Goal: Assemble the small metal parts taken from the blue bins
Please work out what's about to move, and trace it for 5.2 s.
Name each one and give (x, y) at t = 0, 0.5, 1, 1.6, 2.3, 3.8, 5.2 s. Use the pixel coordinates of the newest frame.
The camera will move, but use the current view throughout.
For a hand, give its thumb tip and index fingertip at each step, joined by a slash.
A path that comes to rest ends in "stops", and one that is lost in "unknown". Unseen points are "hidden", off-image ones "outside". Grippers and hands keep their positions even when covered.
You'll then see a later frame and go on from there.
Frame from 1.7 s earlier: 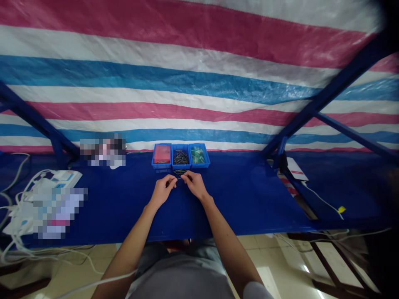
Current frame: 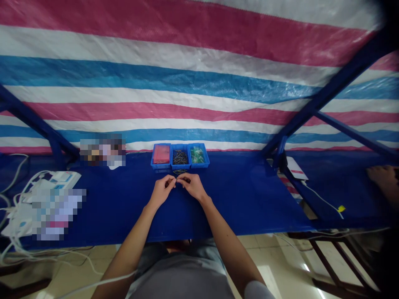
small dark metal screw assembly: hidden hidden hidden hidden (191, 156) (178, 172) (176, 178)
right hand: (177, 180)/(176, 180) (178, 180)/(175, 180) (180, 178)/(178, 181) (181, 177)/(181, 181) (190, 156)/(189, 158) (180, 174)/(179, 174) (176, 179)/(176, 179)

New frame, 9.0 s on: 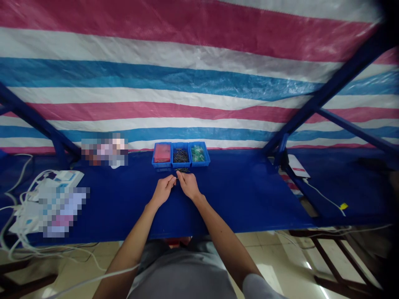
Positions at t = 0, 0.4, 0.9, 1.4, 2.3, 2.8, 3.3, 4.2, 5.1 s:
right hand: (177, 173)/(177, 183) (175, 177)/(172, 178) (176, 175)/(178, 183) (176, 176)/(174, 175) (176, 175)/(176, 178) (177, 175)/(178, 182) (176, 175)/(176, 176) (175, 177)/(175, 177) (176, 177)/(173, 178)

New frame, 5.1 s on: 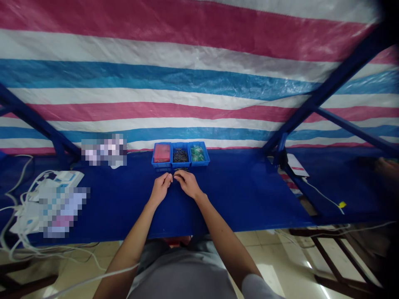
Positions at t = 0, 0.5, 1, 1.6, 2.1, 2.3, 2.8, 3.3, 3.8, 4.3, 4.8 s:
small dark metal screw assembly: (173, 176) (174, 175) (173, 176) (175, 175) (174, 176) (174, 176) (175, 176) (175, 176) (176, 173) (192, 169) (188, 172)
small dark metal screw: hidden hidden hidden hidden hidden hidden hidden hidden hidden (179, 153) (173, 172)
left hand: (171, 175)/(171, 183) (172, 176)/(172, 184) (172, 175)/(172, 182) (173, 176)/(174, 182) (173, 176)/(173, 181) (172, 176)/(173, 180) (173, 176)/(174, 181) (173, 176)/(174, 181) (171, 175)/(172, 179) (178, 154)/(175, 151) (173, 174)/(174, 173)
right hand: (176, 176)/(173, 177) (176, 174)/(176, 180) (176, 176)/(173, 176) (177, 173)/(179, 181) (176, 176)/(174, 174) (177, 176)/(174, 174) (177, 176)/(175, 175) (177, 174)/(176, 177) (182, 170)/(180, 174) (192, 168)/(190, 169) (191, 170)/(188, 172)

